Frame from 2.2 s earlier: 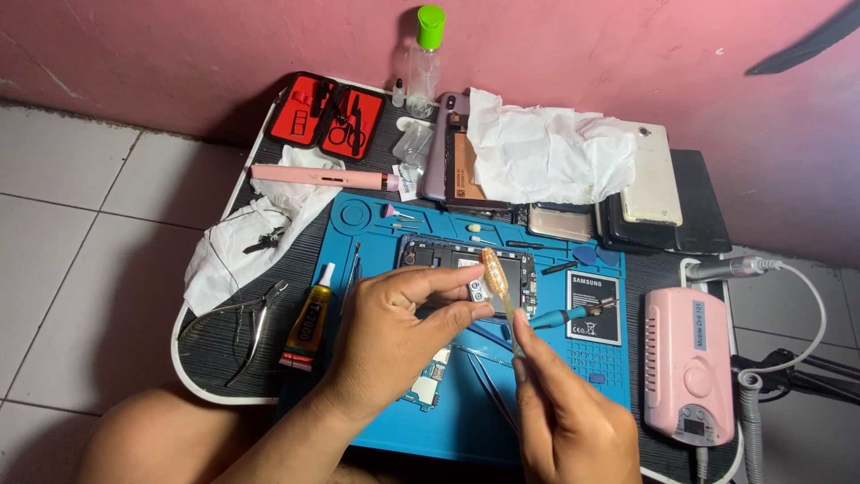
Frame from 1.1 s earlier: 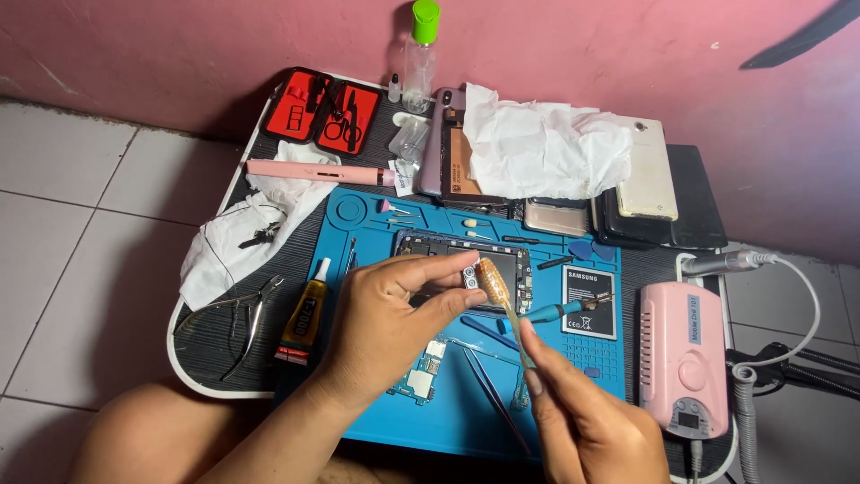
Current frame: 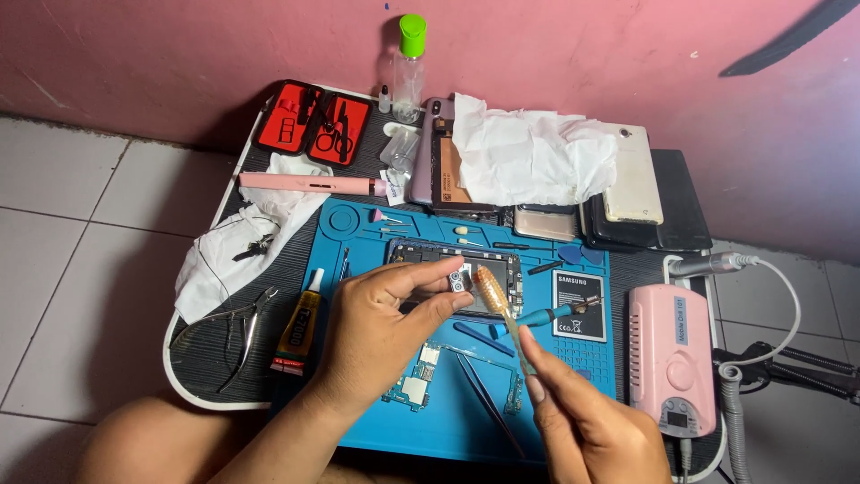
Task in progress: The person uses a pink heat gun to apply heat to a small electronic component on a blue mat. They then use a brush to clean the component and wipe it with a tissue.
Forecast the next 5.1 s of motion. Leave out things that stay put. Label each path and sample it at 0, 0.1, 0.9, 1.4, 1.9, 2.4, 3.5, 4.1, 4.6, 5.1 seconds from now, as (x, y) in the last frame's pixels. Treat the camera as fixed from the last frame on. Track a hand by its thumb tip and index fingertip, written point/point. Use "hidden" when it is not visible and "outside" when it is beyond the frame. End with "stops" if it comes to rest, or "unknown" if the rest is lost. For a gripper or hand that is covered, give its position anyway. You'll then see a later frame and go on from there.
small electronic component: (460, 280) (464, 287) (459, 283) (460, 283) (460, 282) (459, 281) (471, 306) (468, 292) (476, 299) (483, 338)
amber toothbrush: (517, 339) (511, 342) (509, 336) (508, 335) (508, 335) (508, 334) (590, 379) (555, 377) (551, 384) (546, 390)
left hand: (468, 301)/(462, 258) (474, 306)/(470, 266) (468, 302)/(460, 260) (470, 302)/(463, 260) (470, 301)/(462, 259) (468, 299)/(461, 260) (479, 330)/(479, 290) (476, 320)/(477, 278) (475, 320)/(491, 273) (481, 358)/(507, 316)
right hand: (534, 388)/(527, 327) (526, 392)/(521, 331) (521, 379)/(518, 322) (522, 379)/(518, 321) (522, 378)/(519, 323) (524, 377)/(519, 322) (591, 408)/(600, 378) (571, 409)/(568, 377) (578, 417)/(559, 370) (507, 343)/(496, 360)

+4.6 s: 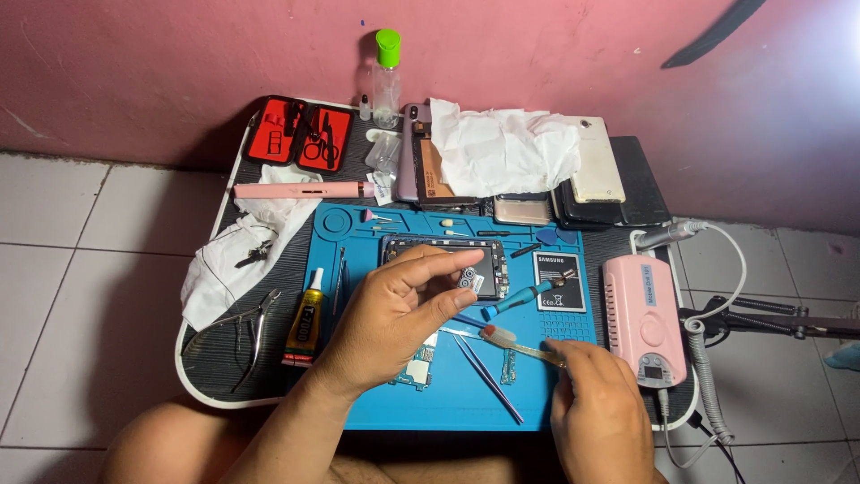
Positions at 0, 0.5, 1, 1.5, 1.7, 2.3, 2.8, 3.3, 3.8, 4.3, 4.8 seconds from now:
small electronic component: (470, 280) (479, 314) (471, 282) (452, 275) (463, 286) (465, 287) (494, 295) (492, 298) (488, 301) (485, 293) (487, 291)
amber toothbrush: (543, 356) (653, 367) stops
white tissue sheet: (504, 151) (504, 151) (504, 151) (504, 139) (515, 133) (590, 329) (518, 351) (512, 316) (506, 316) (495, 321) (496, 320)
left hand: (471, 298)/(481, 256) (480, 329)/(499, 291) (460, 288)/(471, 255) (439, 281)/(453, 255) (451, 286)/(447, 266) (454, 289)/(446, 276) (485, 298)/(481, 291) (483, 302)/(483, 286) stops
right hand: (570, 384)/(549, 343) (500, 318)/(492, 335) (502, 269)/(477, 275) (456, 185)/(459, 182) (484, 168)/(488, 170) (638, 361)/(651, 369) (546, 338)/(546, 320) (533, 313)/(526, 293) (531, 309)/(528, 289) (519, 310)/(513, 287) (514, 307)/(508, 285)

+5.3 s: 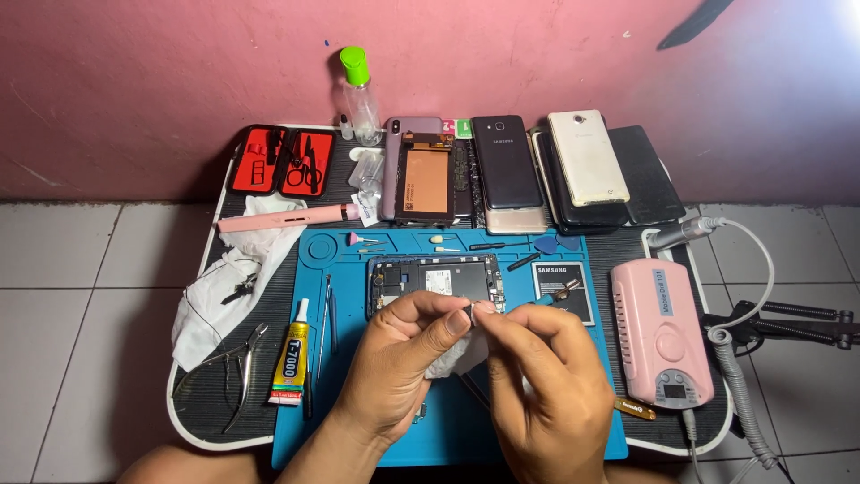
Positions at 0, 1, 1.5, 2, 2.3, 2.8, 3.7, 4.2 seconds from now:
small electronic component: (469, 313) (468, 312) (386, 260) (339, 247) (372, 258) (448, 311) (478, 344) (481, 345)
white tissue sheet: (464, 352) (465, 350) (530, 250) (448, 122) (479, 123) stops
left hand: (463, 320)/(461, 305) (462, 319)/(461, 304) (377, 270)/(388, 237) (344, 261)/(353, 238) (378, 269)/(386, 242) (451, 323)/(450, 289) (459, 347)/(465, 290) (460, 350)/(466, 295)
right hand: (500, 333)/(488, 308) (494, 336)/(485, 309) (572, 212)/(549, 194) (451, 165)/(440, 172) (471, 180)/(448, 176) (462, 335)/(469, 327) (486, 344)/(495, 354) (490, 348)/(496, 356)

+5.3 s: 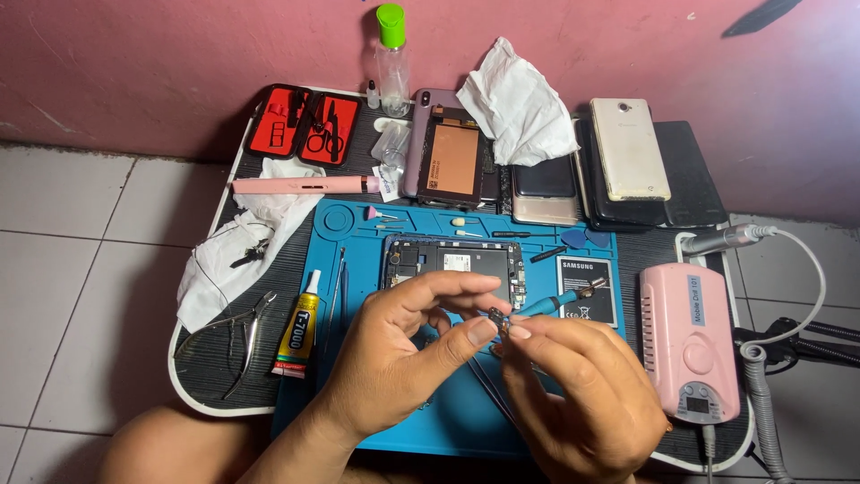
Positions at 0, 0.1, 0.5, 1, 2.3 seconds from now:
small electronic component: (499, 320) (494, 321) (493, 323) (492, 333) (357, 219)
left hand: (488, 329)/(495, 288) (485, 323)/(492, 291) (483, 329)/(491, 290) (483, 345)/(496, 312) (307, 221)/(327, 217)
right hand: (506, 343)/(515, 333) (503, 340)/(508, 333) (504, 338)/(509, 336) (515, 333)/(499, 344) (457, 218)/(469, 223)

